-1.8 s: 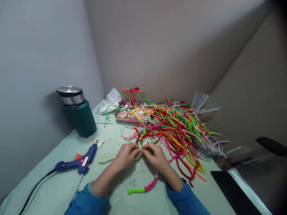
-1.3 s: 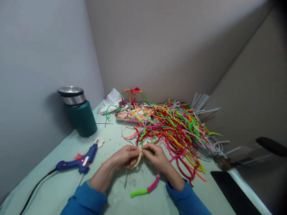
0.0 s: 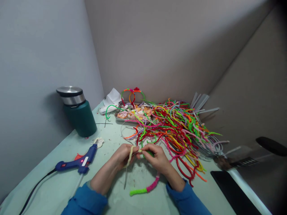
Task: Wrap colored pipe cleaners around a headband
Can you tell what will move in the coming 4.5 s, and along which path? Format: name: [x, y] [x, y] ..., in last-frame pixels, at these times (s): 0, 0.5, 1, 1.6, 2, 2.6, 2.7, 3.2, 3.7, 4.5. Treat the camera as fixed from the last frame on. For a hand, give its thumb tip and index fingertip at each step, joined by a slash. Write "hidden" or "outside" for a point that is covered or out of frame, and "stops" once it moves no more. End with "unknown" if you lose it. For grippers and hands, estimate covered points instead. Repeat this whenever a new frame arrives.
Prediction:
pale yellow pipe cleaner: [130, 157] [130, 155] [131, 151] [131, 139] [132, 139] [140, 146] [141, 147] [138, 162] [139, 155] [132, 157]
left hand: [141, 146]/[139, 157] [139, 141]/[139, 151] [139, 143]/[140, 148] [140, 146]/[140, 146] [139, 150]/[143, 148] [140, 148]/[142, 150] [140, 148]/[141, 152] [142, 150]/[140, 157] [140, 151]/[141, 150] [142, 146]/[138, 155]

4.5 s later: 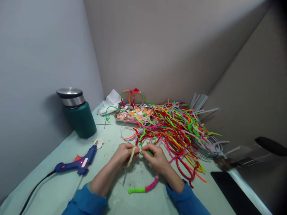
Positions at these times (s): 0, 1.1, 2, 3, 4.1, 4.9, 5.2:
headband wrapped in green and pink pipe cleaners: [157, 177] [158, 178] [158, 178] [156, 177] [158, 185] stops
pale yellow pipe cleaner: [131, 158] [131, 151] [128, 138] hidden [137, 165] [142, 159] [136, 160]
left hand: [141, 147]/[138, 156] [139, 144]/[140, 145] [133, 137]/[136, 138] unknown

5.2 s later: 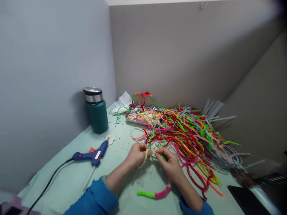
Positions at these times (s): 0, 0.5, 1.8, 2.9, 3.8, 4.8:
headband wrapped in green and pink pipe cleaners: [169, 185] [171, 189] [171, 192] [169, 187] [169, 181] [173, 174]
pale yellow pipe cleaner: [145, 158] [144, 163] [135, 142] [126, 157] [152, 151] [143, 171]
left hand: [154, 151]/[150, 154] [157, 151]/[150, 158] [148, 140]/[151, 146] [151, 154]/[154, 157] [155, 151]/[150, 156] [152, 151]/[150, 156]
right hand: [156, 154]/[155, 155] [154, 155]/[153, 159] [154, 157]/[155, 161] [156, 154]/[156, 158] [162, 150]/[153, 151] [172, 150]/[170, 156]

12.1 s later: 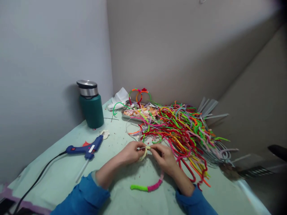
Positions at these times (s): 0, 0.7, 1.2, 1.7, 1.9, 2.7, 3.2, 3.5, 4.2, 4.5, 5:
headband wrapped in green and pink pipe cleaners: [161, 178] [160, 180] [161, 182] [161, 173] [161, 174] [157, 160] [158, 161] [160, 165] [163, 169] stops
pale yellow pipe cleaner: [144, 155] [140, 157] [132, 143] [144, 138] [143, 139] [116, 141] [116, 144] [143, 139] [144, 140] [135, 158] [142, 151]
left hand: [146, 152]/[149, 152] [148, 148]/[146, 151] [145, 149]/[142, 156] [145, 147]/[148, 144] [145, 147]/[149, 145] [139, 137]/[140, 139] [139, 138]/[140, 140] [141, 139]/[142, 139] [146, 140]/[141, 147] [146, 142]/[144, 151] [144, 146]/[146, 144]
right hand: [152, 151]/[148, 150] [151, 151]/[149, 152] [150, 153]/[147, 155] [152, 147]/[153, 150] [151, 148]/[152, 151] [155, 144]/[153, 151] [155, 145]/[154, 149] [154, 144]/[153, 149] [156, 144]/[155, 149] [156, 145]/[153, 145] [155, 144]/[152, 144]

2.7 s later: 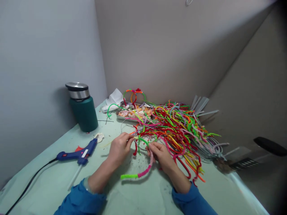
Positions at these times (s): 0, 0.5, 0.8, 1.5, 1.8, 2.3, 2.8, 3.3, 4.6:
headband wrapped in green and pink pipe cleaners: [152, 160] [153, 161] [154, 164] [157, 168] stops
pale yellow pipe cleaner: [109, 144] [109, 147] [137, 139] [138, 141] [129, 159] [137, 152] [126, 138] [128, 137] [139, 142]
left hand: [133, 138]/[134, 140] [133, 139]/[134, 140] [135, 140]/[137, 140] [140, 140]/[136, 148] [140, 143]/[138, 152] [138, 147]/[140, 145] [139, 143]/[136, 149] [139, 140]/[138, 147] [140, 143]/[136, 151]
right hand: [150, 143]/[147, 151] [150, 145]/[149, 149] [148, 144]/[148, 149] [150, 144]/[150, 149] [150, 145]/[147, 145] [150, 144]/[147, 144] [149, 147]/[146, 146] [150, 144]/[148, 145] [150, 145]/[148, 146]

